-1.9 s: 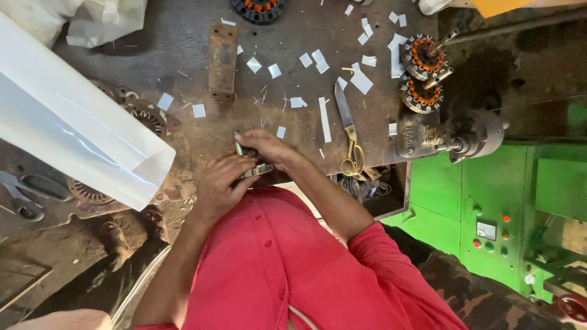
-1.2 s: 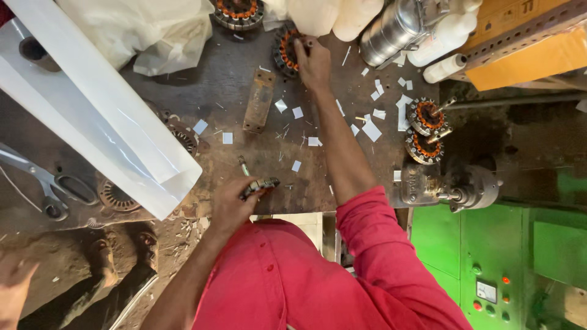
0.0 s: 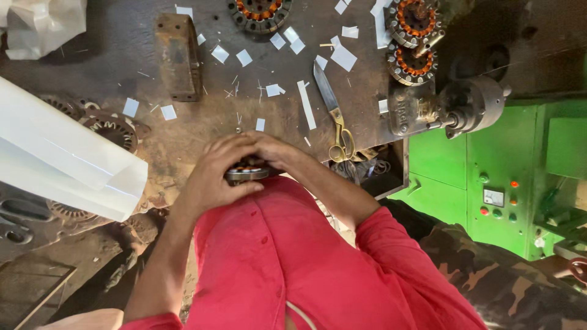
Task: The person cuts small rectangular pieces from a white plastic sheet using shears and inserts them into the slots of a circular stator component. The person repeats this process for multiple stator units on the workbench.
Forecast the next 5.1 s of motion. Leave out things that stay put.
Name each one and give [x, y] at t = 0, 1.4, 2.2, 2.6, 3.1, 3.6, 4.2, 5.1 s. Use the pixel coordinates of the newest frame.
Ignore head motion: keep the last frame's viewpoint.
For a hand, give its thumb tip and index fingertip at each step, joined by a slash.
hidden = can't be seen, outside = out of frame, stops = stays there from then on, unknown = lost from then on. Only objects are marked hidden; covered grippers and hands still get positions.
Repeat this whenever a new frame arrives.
steel stator with orange windings and shaft: [247, 171] [230, 149] [228, 149] [232, 144] [233, 144] [226, 145] [187, 149] [187, 149]
brass-handled shears: [336, 115] [336, 115] [336, 115] [336, 115] [336, 115] [336, 115] [343, 107] [313, 158]
small white plastic piece: hidden [228, 145] hidden hidden hidden [242, 143] [256, 136] [264, 133]
left hand: [258, 185]/[253, 146] [223, 152]/[215, 141] [222, 145]/[216, 142] [221, 140]/[197, 121] [225, 145]/[199, 118] [221, 147]/[208, 118] [255, 139]/[257, 130] [260, 135]/[252, 122]
right hand: [235, 145]/[227, 145] [229, 149]/[230, 148] [252, 130]/[255, 130] [245, 138]/[249, 137] [241, 141]/[240, 138] [247, 139]/[247, 139] [340, 144]/[348, 128] [329, 196]/[317, 190]

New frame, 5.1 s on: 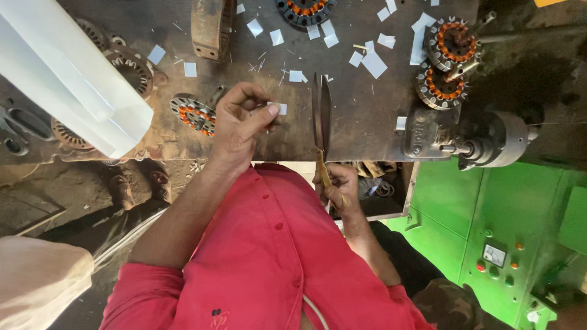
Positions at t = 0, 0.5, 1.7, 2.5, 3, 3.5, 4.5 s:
brass-handled shears: [320, 151] [306, 168] [299, 178] [310, 176] [335, 165] [319, 187] [322, 188]
long white plastic strip: [326, 99] [326, 99] [326, 99] [326, 99] [313, 119] [291, 149] [288, 150]
small white plastic piece: [279, 108] [286, 124] [284, 135] [294, 138] hidden hidden hidden
left hand: [274, 108]/[269, 94] [277, 129]/[275, 120] [273, 140]/[269, 132] [285, 140]/[289, 131] [288, 144]/[308, 129] [260, 178]/[260, 168] [265, 167]/[260, 162]
right hand: [329, 188]/[317, 183] [303, 207]/[313, 173] [298, 211]/[316, 189] [311, 195]/[323, 191] [339, 188]/[342, 196] [327, 206]/[334, 216] [322, 205]/[325, 209]

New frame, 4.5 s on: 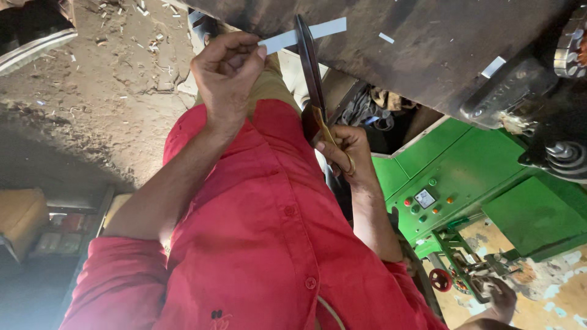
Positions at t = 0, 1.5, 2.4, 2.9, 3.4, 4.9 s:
brass-handled shears: [316, 105] [331, 112] [313, 117] [315, 124] [407, 30] [434, 9]
long white plastic strip: [304, 35] [308, 29] [309, 31] [295, 33] [325, 16] [325, 16]
small white plastic piece: hidden hidden hidden hidden [254, 18] outside
left hand: [260, 52]/[255, 40] [264, 56]/[255, 47] [263, 56]/[252, 49] [263, 56]/[254, 49] [239, 27]/[240, 20] outside
right hand: [318, 143]/[318, 148] [320, 142]/[329, 150] [319, 160]/[319, 152] [305, 156]/[316, 153] [371, 91]/[386, 73] outside

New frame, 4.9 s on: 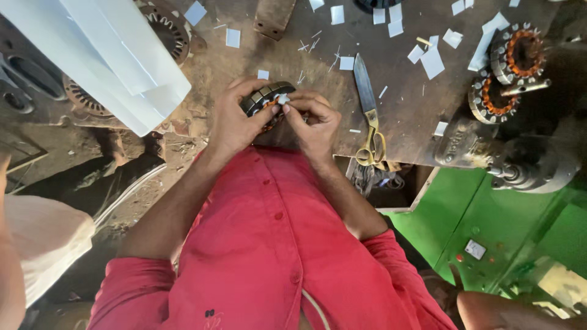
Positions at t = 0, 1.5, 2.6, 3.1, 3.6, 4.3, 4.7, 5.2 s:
steel stator with orange windings and shaft: [267, 99] [270, 91] [267, 111] stops
brass-handled shears: [371, 115] [371, 115] [371, 115] [377, 119] [385, 141] [367, 202] [375, 209] [380, 207]
long white plastic strip: [302, 133] [302, 133] [326, 135] [330, 138] stops
small white plastic piece: [263, 74] [263, 74] [266, 77] [253, 73] [320, 143] [367, 188] stops
left hand: [274, 110]/[271, 88] [272, 86]/[264, 75] [268, 88]/[268, 77] [249, 82]/[255, 72] [322, 154]/[320, 146] [369, 197]/[371, 189] [371, 200]/[376, 191] [367, 195]/[372, 187]
right hand: [287, 112]/[288, 107] [300, 91]/[306, 75] [315, 148]/[317, 137] [359, 156]/[366, 144] [388, 172]/[384, 177] [375, 263]/[387, 216] [380, 269]/[388, 225] [372, 250]/[385, 223]

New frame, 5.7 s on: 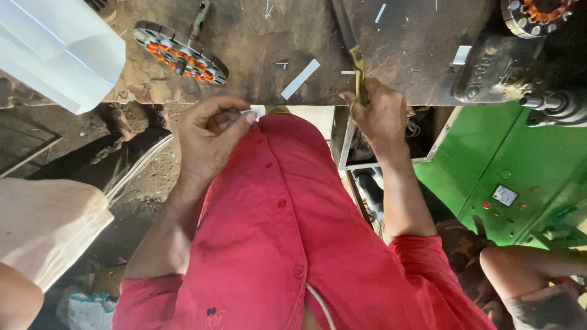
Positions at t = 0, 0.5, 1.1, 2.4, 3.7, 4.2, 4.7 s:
brass-handled shears: [356, 57] [355, 36] [355, 36] [316, 114] [316, 112] [387, 36] [387, 16]
long white plastic strip: [300, 79] [291, 104] [306, 103] [318, 51] [313, 52] [290, 13] [315, 63]
small white plastic piece: [252, 114] [267, 119] [278, 112] hidden hidden hidden [260, 87]
left hand: [250, 117]/[248, 106] [257, 122]/[260, 113] [276, 118]/[274, 105] [271, 71]/[265, 62] [271, 72]/[268, 64] [251, 72]/[252, 65] [252, 91]/[251, 86]
right hand: [341, 97]/[356, 94] [299, 107]/[289, 100] [333, 90]/[332, 67] [331, 170]/[316, 147] [309, 149]/[318, 146] [363, 86]/[377, 72] [303, 106]/[307, 66]

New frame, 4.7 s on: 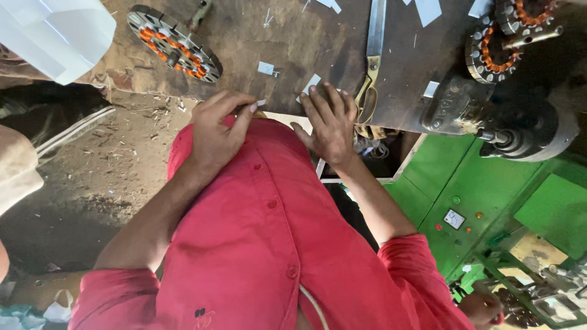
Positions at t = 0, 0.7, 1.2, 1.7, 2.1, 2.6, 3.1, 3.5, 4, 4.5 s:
steel stator with orange windings and shaft: [174, 44] [174, 44] [203, 54] [194, 47] [198, 49] [208, 63] [171, 44] stops
long white plastic strip: [310, 87] [325, 36] [325, 36] [325, 36] [325, 36] [325, 36] [334, 87] [306, 89] [299, 98] [302, 89]
small white plastic piece: [260, 103] [249, 80] [241, 63] hidden hidden hidden hidden hidden hidden hidden
small white plastic piece: [266, 68] [266, 68] [266, 68] [266, 68] [266, 68] [266, 68] [192, 1] [269, 86] [278, 92] [272, 85]
left hand: [252, 106]/[252, 101] [195, 66]/[162, 5] [223, 65]/[218, 32] [206, 50]/[199, 32] [205, 44]/[197, 30] [213, 59]/[206, 38] [198, 30]/[189, 15] [257, 90]/[260, 82] [278, 97]/[275, 85] [264, 92]/[265, 78]
right hand: [290, 124]/[301, 88] [286, 110]/[274, 103] [241, 76]/[243, 70] [218, 48]/[219, 49] [299, 62]/[300, 55] [285, 93]/[310, 58] [331, 85]/[350, 64] [307, 88]/[329, 44] [317, 92]/[331, 53] [318, 90]/[321, 65]

